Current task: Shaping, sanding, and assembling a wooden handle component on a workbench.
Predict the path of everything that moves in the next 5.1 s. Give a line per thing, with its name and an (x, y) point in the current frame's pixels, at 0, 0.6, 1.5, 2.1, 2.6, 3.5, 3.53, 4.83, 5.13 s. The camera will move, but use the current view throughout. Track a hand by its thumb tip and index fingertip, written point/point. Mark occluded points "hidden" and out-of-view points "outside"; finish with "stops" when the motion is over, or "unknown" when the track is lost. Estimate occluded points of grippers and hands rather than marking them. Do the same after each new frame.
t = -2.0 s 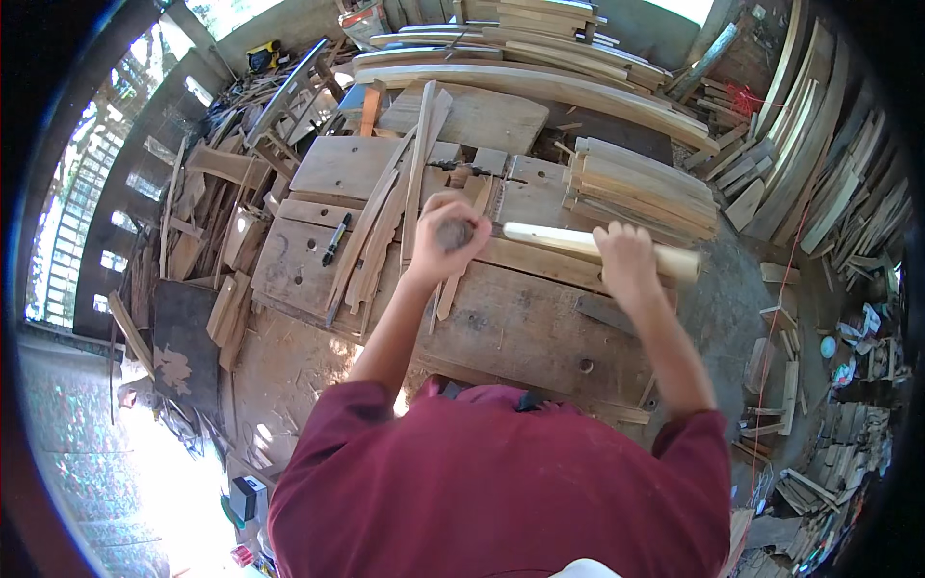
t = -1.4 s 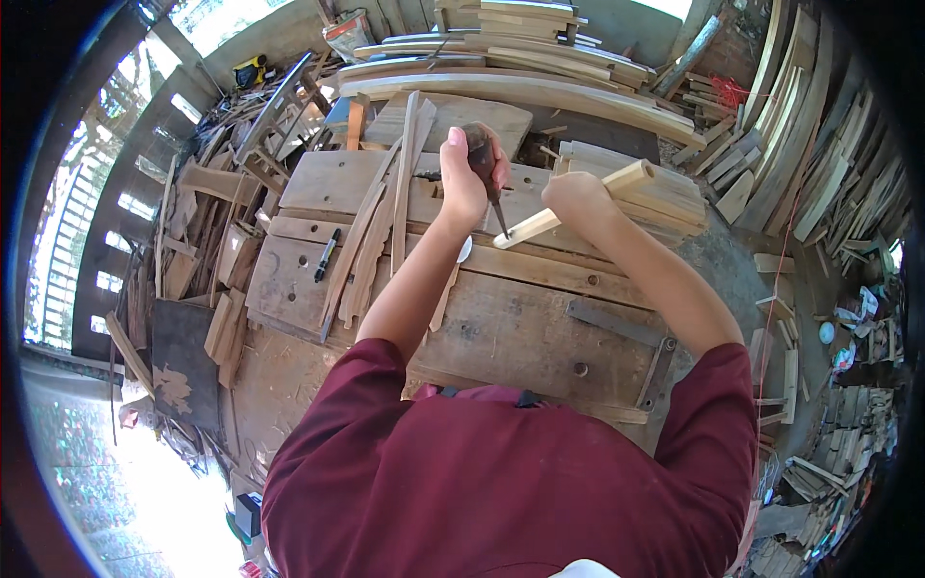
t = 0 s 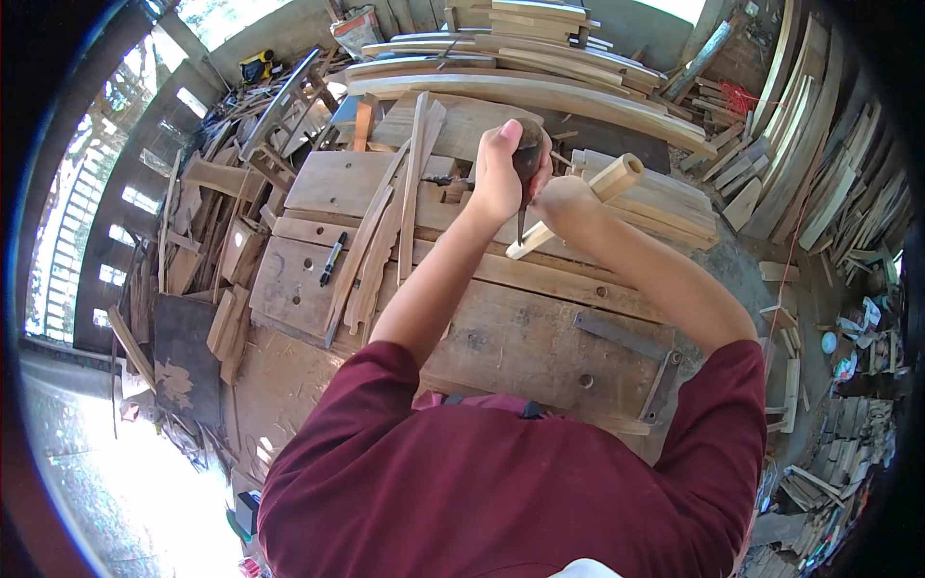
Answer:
chisel with dark wooden handle: (525, 182) (527, 177) (521, 173) (508, 184) (492, 192) (506, 197) (510, 196) (523, 188) (519, 192)
pale tapered wooden handle piece: (574, 208) (575, 208) (583, 207) (590, 209) (551, 192) (570, 195) (568, 194) (576, 202) (567, 205)
left hand: (508, 123)/(539, 164) (511, 120)/(546, 161) (496, 118)/(535, 161) (472, 126)/(517, 162) (448, 137)/(499, 164) (457, 140)/(510, 171) (462, 142)/(513, 173) (490, 139)/(533, 169) (487, 143)/(531, 174)
right hand: (552, 213)/(554, 217) (555, 212)/(558, 213) (565, 211)/(563, 211) (577, 216)/(573, 211) (540, 198)/(527, 191) (567, 123)/(574, 159) (562, 125)/(570, 160) (571, 150)/(579, 174) (558, 152)/(562, 175)

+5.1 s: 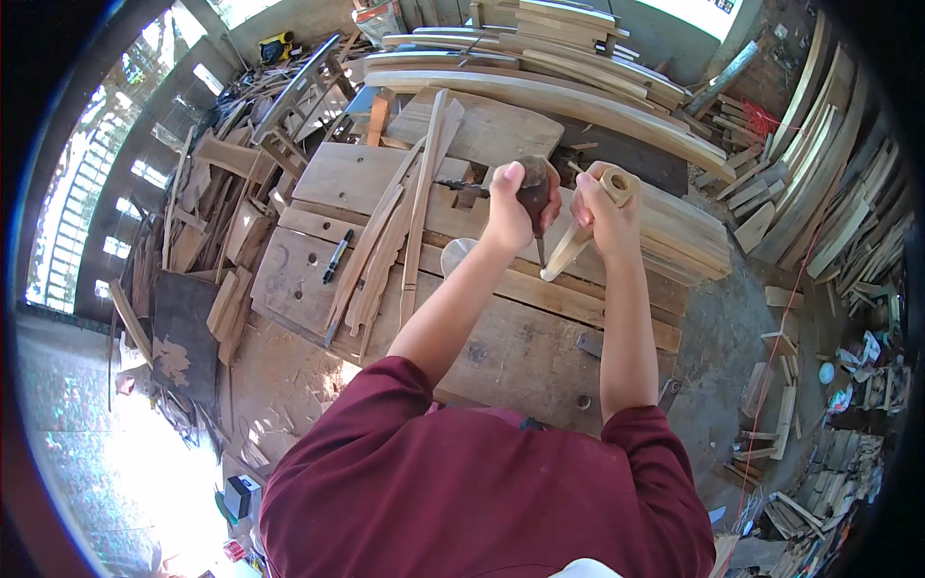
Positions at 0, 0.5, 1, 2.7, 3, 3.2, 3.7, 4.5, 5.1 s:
chisel with dark wooden handle: (535, 214) (542, 213) (547, 213) (546, 224) (546, 227) (547, 232) (485, 234) (436, 305) (438, 310)
pale tapered wooden handle piece: (582, 231) (594, 231) (600, 231) (600, 235) (598, 234) (598, 233) (619, 262) (625, 303) (592, 293)
left hand: (506, 161)/(549, 195) (511, 155)/(556, 193) (521, 162)/(564, 197) (518, 179)/(559, 211) (524, 182)/(559, 213) (537, 186)/(561, 217) (411, 197)/(478, 212) (358, 298)/(416, 292) (364, 304)/(421, 296)
right hand: (579, 175)/(581, 200) (599, 178)/(604, 202) (607, 180)/(610, 203) (599, 182)/(603, 207) (599, 184)/(602, 209) (601, 183)/(605, 207) (652, 236)/(653, 261) (689, 312)/(681, 327) (595, 282)/(595, 298)

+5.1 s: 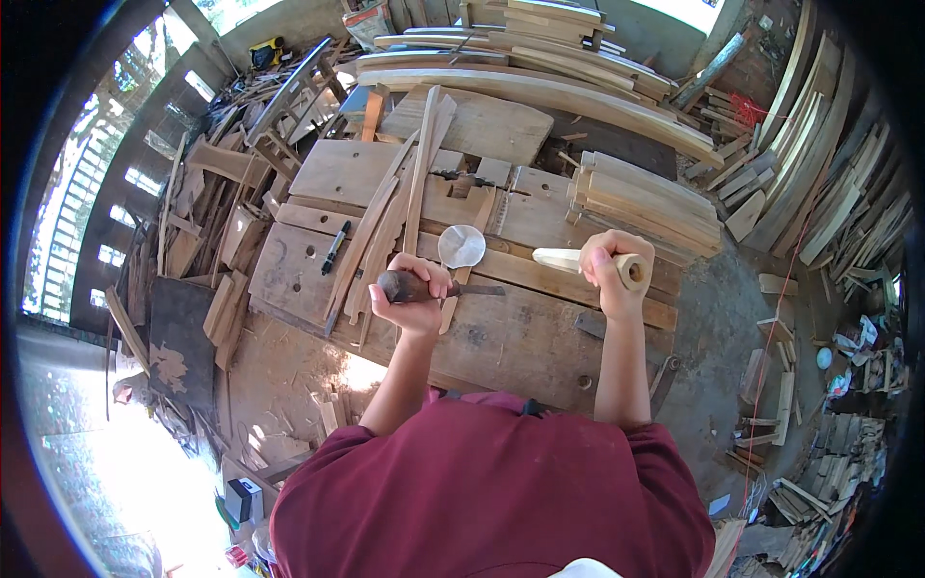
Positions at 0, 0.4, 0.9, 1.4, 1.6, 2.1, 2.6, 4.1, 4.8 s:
chisel with dark wooden handle: (437, 289) (434, 288) (439, 291) (441, 296) (437, 294) (441, 284) (428, 282) (433, 291) (491, 281)
pale tapered wooden handle piece: (587, 263) (556, 313) (554, 324) (563, 311) (574, 305) (560, 293) (528, 317) (552, 278) (545, 284)
left hand: (364, 284)/(420, 277) (362, 281)/(418, 274) (376, 293)/(428, 279) (448, 279)/(438, 284) (441, 275)/(433, 282) (444, 268)/(437, 270) (419, 262)/(417, 266) (411, 297)/(430, 284) (485, 329)/(480, 295)
right hand: (590, 252)/(590, 268) (542, 366)/(556, 367) (531, 386)/(548, 385) (545, 337)/(562, 342) (569, 317)/(577, 329) (577, 313)/(576, 297) (542, 352)/(537, 350) (544, 316)/(550, 323) (544, 302)/(544, 319)

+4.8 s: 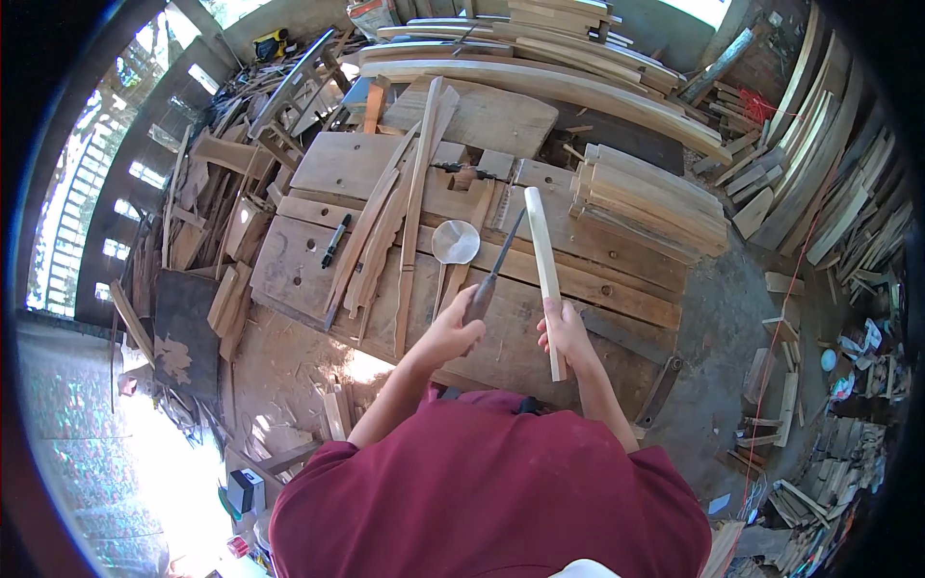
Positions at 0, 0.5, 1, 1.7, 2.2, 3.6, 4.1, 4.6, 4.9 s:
chisel with dark wooden handle: (491, 276) (503, 277) (512, 275) (508, 274) (505, 269) (494, 253) (489, 276) (501, 269) (510, 268)
pale tapered wooden handle piece: (548, 279) (546, 272) (548, 266) (539, 266) (541, 267) (516, 275) (530, 269) (536, 271) (539, 270)
left hand: (485, 325)/(480, 290) (494, 325)/(484, 285) (505, 319)/(496, 280) (498, 323)/(492, 282) (495, 313)/(489, 272) (493, 293)/(485, 254) (484, 322)/(478, 278) (494, 312)/(493, 269) (502, 310)/(503, 268)
right hand: (546, 298)/(546, 315) (540, 289)/(556, 270) (541, 279)/(557, 261) (535, 279)/(547, 262) (534, 282)/(551, 264) (514, 292)/(528, 273) (524, 286)/(540, 266) (529, 285)/(545, 268) (533, 288)/(548, 271)

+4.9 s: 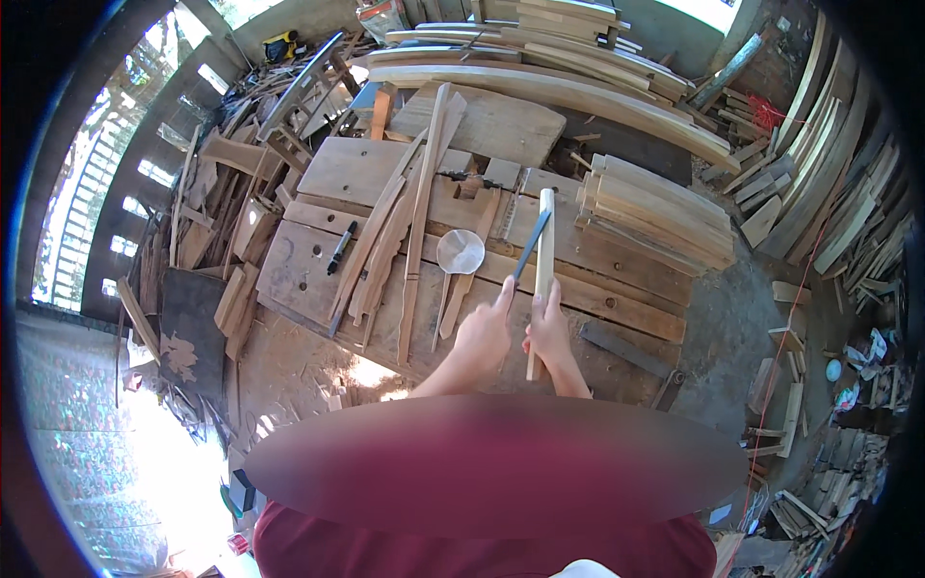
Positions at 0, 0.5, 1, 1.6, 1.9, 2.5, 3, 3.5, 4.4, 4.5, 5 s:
chisel with dark wooden handle: (515, 277) (526, 272) (524, 255) (518, 282) (516, 288) (532, 283) (489, 267) (492, 254) stops
pale tapered wooden handle piece: (543, 280) (551, 277) (547, 281) (549, 279) (545, 280) (539, 279) (548, 279) (554, 297) (558, 303) (561, 300) (562, 313)
round sanding disc, maroon with white back: (460, 251) (460, 251) (460, 251) (460, 251) (460, 251) (460, 251) (460, 251) (462, 252) (538, 240) (542, 231) (535, 246)
left hand: (505, 320)/(507, 278) (508, 319)/(512, 275) (513, 290)/(511, 251) (503, 324)/(500, 286) (500, 332)/(495, 295) (516, 326)/(513, 290) (493, 313)/(485, 273) (483, 272)/(465, 228) (532, 251)/(549, 252) (534, 245)/(551, 240) (532, 257)/(549, 253)
right hand: (537, 298)/(553, 281) (545, 291)/(561, 277) (539, 298)/(557, 279) (542, 294)/(560, 278) (541, 296)/(555, 278) (536, 296)/(549, 282) (547, 296)/(549, 310) (559, 312)/(553, 327) (558, 318)/(557, 340) (561, 319)/(559, 342) (570, 330)/(570, 318)

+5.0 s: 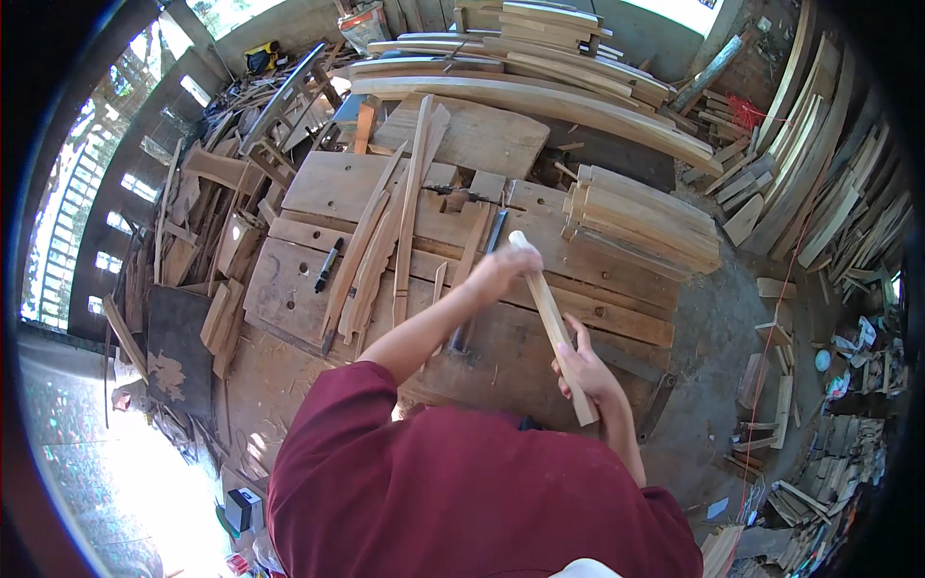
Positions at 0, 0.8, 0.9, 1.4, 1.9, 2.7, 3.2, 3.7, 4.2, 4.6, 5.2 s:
pale tapered wooden handle piece: (554, 324) (559, 328) (561, 329) (553, 325) (558, 332) (561, 326) (558, 258) (565, 265) (565, 293) (580, 300) (503, 287)
round sanding disc, maroon with white back: (526, 259) (531, 258) (541, 278) (518, 238) (538, 280) (497, 255) (486, 296) (484, 294) (537, 302) stops
left hand: (523, 269)/(539, 265) (525, 267)/(541, 260) (528, 283)/(550, 278) (521, 259)/(537, 252) (531, 283)/(547, 279) (496, 245)/(493, 242) (461, 288)/(471, 274) (450, 289)/(461, 248) (530, 273)/(525, 276) (563, 341)/(570, 319) (487, 345)/(467, 324)
right hand: (563, 341)/(562, 328) (565, 350)/(563, 321) (567, 350)/(566, 321) (561, 350)/(559, 321) (562, 353)/(561, 323) (560, 357)/(561, 344) (543, 332)/(551, 314) (555, 315)/(560, 290) (569, 328)/(572, 319) (583, 326)/(585, 307) (536, 291)/(567, 279)

